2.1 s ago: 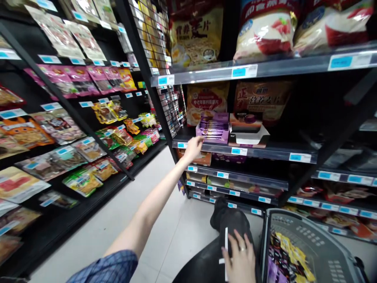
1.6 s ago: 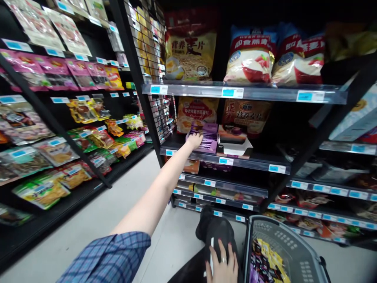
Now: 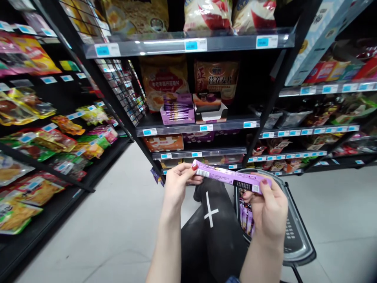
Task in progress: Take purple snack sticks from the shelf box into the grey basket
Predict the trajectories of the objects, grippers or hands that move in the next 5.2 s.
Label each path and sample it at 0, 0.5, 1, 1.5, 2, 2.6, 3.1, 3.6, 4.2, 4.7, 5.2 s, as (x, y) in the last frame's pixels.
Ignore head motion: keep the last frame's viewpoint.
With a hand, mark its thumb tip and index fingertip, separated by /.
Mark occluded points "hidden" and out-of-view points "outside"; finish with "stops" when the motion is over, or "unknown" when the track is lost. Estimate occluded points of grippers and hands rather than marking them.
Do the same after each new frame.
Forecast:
purple snack stick: (230, 177) (225, 179) (223, 180) (225, 179) (228, 178) (260, 193) (244, 171) (246, 174) (218, 175) (232, 177) (229, 175)
left hand: (199, 165)/(198, 167) (192, 169)/(193, 164) (191, 169)/(192, 162) (190, 169)/(189, 158) (196, 176)/(191, 165) (250, 237)/(245, 206) (246, 203)/(245, 200) (238, 185)/(234, 181) (213, 170)/(214, 167) (208, 165)/(212, 164) (224, 171)/(224, 170)
right hand: (260, 178)/(254, 175) (254, 181)/(250, 173) (255, 182)/(249, 176) (258, 181)/(257, 175) (259, 181)/(262, 174) (262, 177)/(263, 168) (232, 190)/(233, 180) (240, 174)/(240, 172) (216, 174)/(213, 172) (241, 173)/(238, 175) (250, 174)/(246, 175)

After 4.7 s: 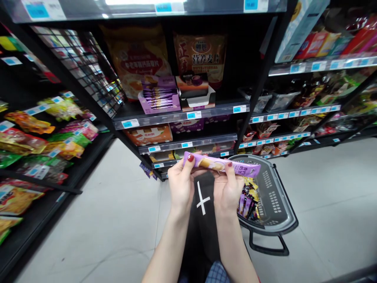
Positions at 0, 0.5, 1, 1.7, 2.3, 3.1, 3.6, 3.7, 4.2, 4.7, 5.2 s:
purple snack stick: (221, 165) (217, 163) (214, 161) (215, 160) (228, 167) (227, 179) (216, 158) (214, 158) (212, 158) (214, 158) (220, 161)
left hand: (193, 154)/(199, 153) (212, 159)/(212, 159) (196, 153)/(205, 152) (185, 151)/(192, 146) (199, 163)/(204, 151) (214, 206)/(217, 193) (194, 154)/(195, 152) (191, 152)/(193, 152) (185, 150)/(190, 148) (186, 153)/(190, 153) (195, 155)/(197, 147)
right hand: (230, 160)/(228, 162) (240, 160)/(235, 162) (248, 159)/(236, 160) (245, 156)/(234, 158) (254, 167)/(252, 164) (249, 160)/(250, 149) (243, 161)/(246, 150) (240, 160)/(243, 151) (238, 161)/(240, 154) (242, 162)/(245, 162) (242, 165)/(244, 159)

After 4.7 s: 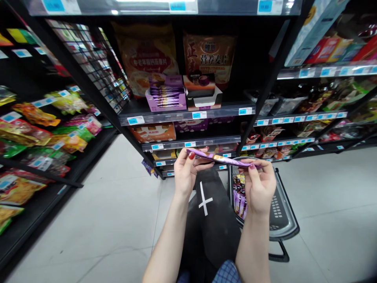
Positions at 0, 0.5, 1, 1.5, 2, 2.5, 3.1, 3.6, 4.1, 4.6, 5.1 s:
purple snack stick: (221, 159) (227, 162) (211, 165) (228, 166) (224, 168) (226, 170) (229, 185) (235, 175) (237, 176) (244, 172) (244, 170)
left hand: (194, 152)/(197, 153) (202, 155)/(204, 147) (195, 154)/(191, 145) (225, 170)/(230, 157) (223, 168)/(227, 165) (224, 169)/(229, 162) (236, 187)/(234, 185) (231, 179)/(232, 187) (237, 189)/(236, 179) (231, 178)/(237, 172) (227, 170)/(232, 168)
right hand: (250, 165)/(253, 165) (249, 168)/(252, 162) (225, 176)/(222, 170) (231, 164)/(228, 166) (231, 165)/(233, 161) (231, 165)/(233, 162) (244, 163)/(249, 161) (237, 166)/(239, 163) (251, 163)/(254, 162) (262, 165)/(265, 164) (261, 164)/(267, 163)

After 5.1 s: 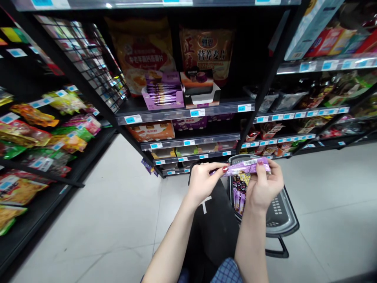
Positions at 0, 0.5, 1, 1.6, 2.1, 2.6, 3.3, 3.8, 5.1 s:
purple snack stick: (242, 167) (242, 171) (245, 171) (246, 171) (246, 170) (242, 177) (225, 194) (226, 190) (215, 161)
left hand: (224, 168)/(230, 166) (223, 182)/(230, 169) (229, 182)/(232, 170) (226, 176)/(229, 169) (224, 172)/(223, 159) (219, 181)/(225, 174) (237, 197)/(236, 197) (240, 185)/(240, 190) (226, 170)/(228, 167)
right hand: (259, 161)/(265, 160) (268, 164)/(275, 166) (273, 166)/(279, 168) (277, 165)/(282, 169) (278, 166)/(283, 169) (273, 166)/(278, 170) (243, 161)/(245, 165) (238, 166)/(240, 166) (245, 160)/(237, 158)

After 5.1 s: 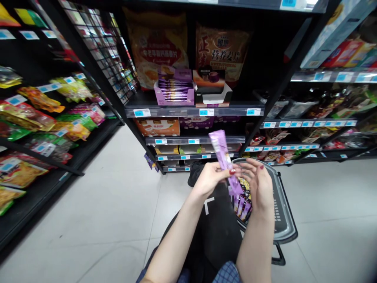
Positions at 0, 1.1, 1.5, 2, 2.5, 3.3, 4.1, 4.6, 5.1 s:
purple snack stick: (226, 163) (240, 170) (220, 163) (220, 163) (229, 164) (234, 164) (231, 164) (223, 162) (237, 166)
left hand: (237, 173)/(238, 170) (238, 168)/(241, 164) (222, 158)/(224, 152) (213, 155)/(218, 151) (205, 151)/(209, 147) (206, 149)/(213, 148) (215, 156)/(220, 153) (212, 156)/(214, 149) (205, 149)/(213, 145)
right hand: (257, 164)/(247, 161) (261, 167)/(259, 172) (245, 165)/(244, 169) (244, 167)/(244, 173) (254, 167)/(251, 171) (268, 167)/(256, 170) (252, 162)/(247, 168) (242, 161)/(239, 167) (272, 170)/(264, 168)

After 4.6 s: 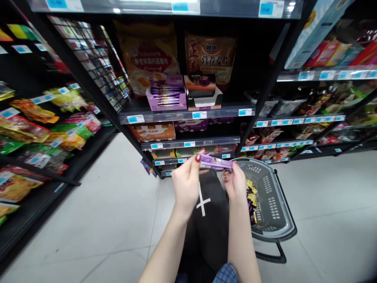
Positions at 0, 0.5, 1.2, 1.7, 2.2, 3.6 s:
purple snack stick: (214, 162) (228, 165) (225, 166) (228, 168) (225, 184) (227, 172)
left hand: (201, 157)/(204, 150) (197, 150)/(204, 146) (200, 156)/(199, 155) (206, 157)/(205, 151) (222, 198)/(223, 189) (202, 161)/(203, 159)
right hand: (233, 160)/(232, 167) (258, 167)/(252, 165) (246, 174)/(246, 173) (250, 170)/(251, 174) (231, 173)/(235, 175) (244, 171)/(245, 174)

